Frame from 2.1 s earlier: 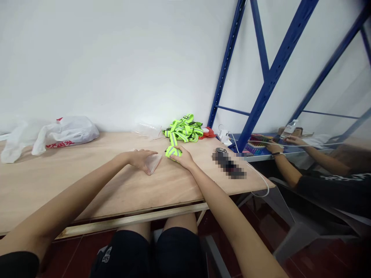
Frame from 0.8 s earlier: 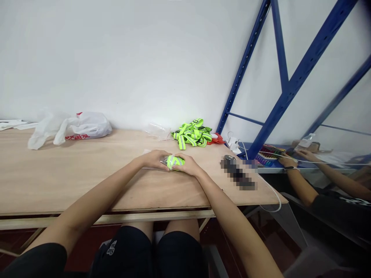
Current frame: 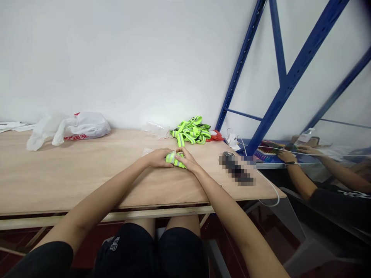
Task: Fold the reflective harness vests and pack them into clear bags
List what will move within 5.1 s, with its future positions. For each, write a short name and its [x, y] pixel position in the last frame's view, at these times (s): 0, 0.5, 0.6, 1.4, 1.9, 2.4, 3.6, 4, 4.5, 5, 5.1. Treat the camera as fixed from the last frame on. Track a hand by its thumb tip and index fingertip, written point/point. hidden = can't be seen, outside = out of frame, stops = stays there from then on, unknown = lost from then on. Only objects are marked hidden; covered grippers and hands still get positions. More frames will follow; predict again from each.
folded neon reflective harness vest: [176, 160] [180, 163] [181, 163] [163, 148] [169, 161] [170, 164] [174, 166] [175, 167] [174, 169] stops
clear plastic zip bag: [165, 158] [172, 162] [173, 162] [164, 146] [169, 159] [170, 162] [174, 164] [175, 165] [174, 167] stops
left hand: [173, 167]/[177, 155] [176, 170]/[182, 156] [178, 170]/[183, 156] [167, 135]/[169, 138] [168, 136]/[175, 143] [171, 143]/[172, 148] [169, 144]/[167, 147] [168, 146]/[165, 148] [171, 148]/[167, 150] [173, 151]/[169, 153] [173, 151]/[168, 153]
right hand: [175, 155]/[176, 152] [183, 146]/[181, 151] [184, 145]/[181, 150] [189, 142]/[185, 144] [182, 146]/[181, 148] [182, 147]/[182, 149] [185, 147]/[186, 148] [185, 148]/[187, 150] [183, 150]/[184, 151] [181, 152]/[182, 153] [180, 152]/[180, 153]

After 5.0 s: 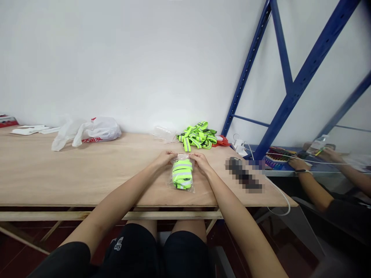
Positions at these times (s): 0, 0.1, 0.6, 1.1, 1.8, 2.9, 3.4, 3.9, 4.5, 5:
folded neon reflective harness vest: [183, 175] [182, 175] [183, 177] [184, 178] [184, 178] [183, 176] [152, 147] [146, 147] [141, 140] [145, 137]
clear plastic zip bag: [183, 172] [182, 172] [183, 175] [184, 176] [184, 177] [183, 174] [152, 145] [147, 147] [143, 141] [145, 138]
left hand: [180, 155]/[176, 156] [180, 155]/[176, 157] [183, 158]/[178, 160] [184, 159]/[181, 161] [185, 160]/[183, 162] [179, 159]/[174, 160] [152, 133]/[148, 135] [149, 153]/[147, 144] [140, 145]/[141, 142] [142, 141]/[143, 138]
right hand: [188, 155]/[189, 157] [187, 156]/[188, 157] [185, 158]/[185, 159] [184, 159]/[185, 160] [183, 160]/[185, 162] [185, 158]/[186, 159] [186, 152]/[186, 157] [185, 155]/[186, 159] [204, 143]/[204, 145] [206, 138]/[206, 131]

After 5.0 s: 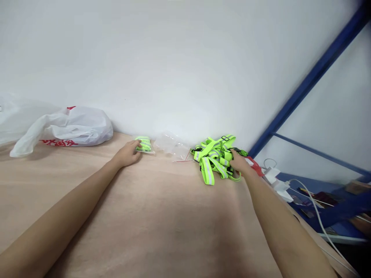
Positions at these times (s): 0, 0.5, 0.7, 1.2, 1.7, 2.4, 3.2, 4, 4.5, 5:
neon reflective harness vest with black buckles: [231, 157] [263, 124] [286, 120] outside [176, 236] [161, 209] [166, 201] [169, 196] [173, 196] [178, 205]
left hand: [139, 153]/[141, 148] [143, 162]/[146, 147] [161, 171]/[160, 149] [229, 269]/[219, 254] [167, 201]/[161, 199] [145, 222]/[138, 215] [148, 209]/[158, 199] [161, 218]/[175, 202] [155, 208]/[169, 190] [160, 215]/[158, 202]
right hand: [232, 161]/[231, 149] [281, 107]/[281, 91] [311, 74]/[317, 41] [239, 224]/[233, 181] unknown

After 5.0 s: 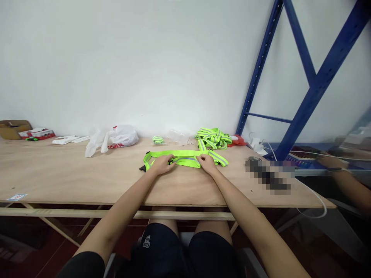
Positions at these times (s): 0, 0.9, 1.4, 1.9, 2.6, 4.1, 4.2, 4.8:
neon reflective harness vest with black buckles: [184, 158] [175, 156] [178, 162] [181, 161] [177, 158] [156, 162] [158, 162] [172, 161]
left hand: [175, 162]/[174, 160] [143, 140]/[146, 143] [165, 161]/[165, 164] unknown
right hand: [196, 156]/[202, 161] [211, 145]/[213, 153] [209, 149]/[211, 154] [206, 151]/[207, 156] [209, 150]/[212, 156] [188, 165]/[187, 163] [191, 163]/[190, 162] [199, 162]/[197, 160]

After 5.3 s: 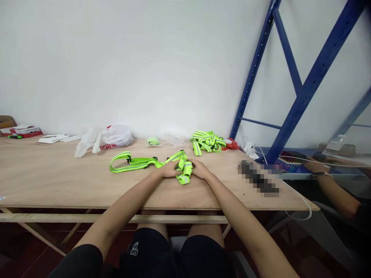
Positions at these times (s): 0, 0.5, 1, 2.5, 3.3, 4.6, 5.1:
neon reflective harness vest with black buckles: [171, 164] [175, 165] [179, 164] [179, 168] [173, 161] [177, 166] [183, 165]
left hand: [183, 172]/[186, 164] [182, 168]/[179, 164] [179, 168]/[175, 164] [176, 165]/[173, 166] [159, 144]/[157, 147] [171, 162]/[169, 157] [186, 171]/[184, 170]
right hand: [189, 170]/[184, 162] [190, 167]/[189, 165] [198, 159]/[198, 155] unknown

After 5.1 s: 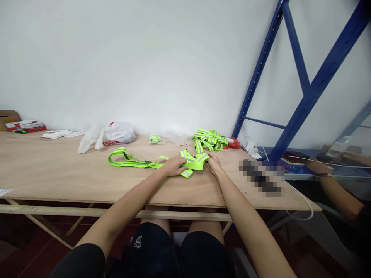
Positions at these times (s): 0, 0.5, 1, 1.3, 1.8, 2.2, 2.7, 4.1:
neon reflective harness vest with black buckles: [184, 162] [175, 154] [172, 156] [168, 149] [176, 181] [177, 177] [172, 166] [166, 165]
left hand: [188, 168]/[186, 168] [168, 145]/[165, 151] [155, 139]/[151, 146] [133, 131]/[145, 134] [172, 159]/[174, 160] [177, 172]/[178, 168] [172, 156]/[171, 153] unknown
right hand: [201, 156]/[202, 153] [213, 151]/[208, 152] [220, 149]/[217, 149] [219, 146]/[210, 147] [214, 153]/[214, 151] [217, 153]/[215, 150] [211, 151]/[210, 150] [179, 167]/[182, 167]

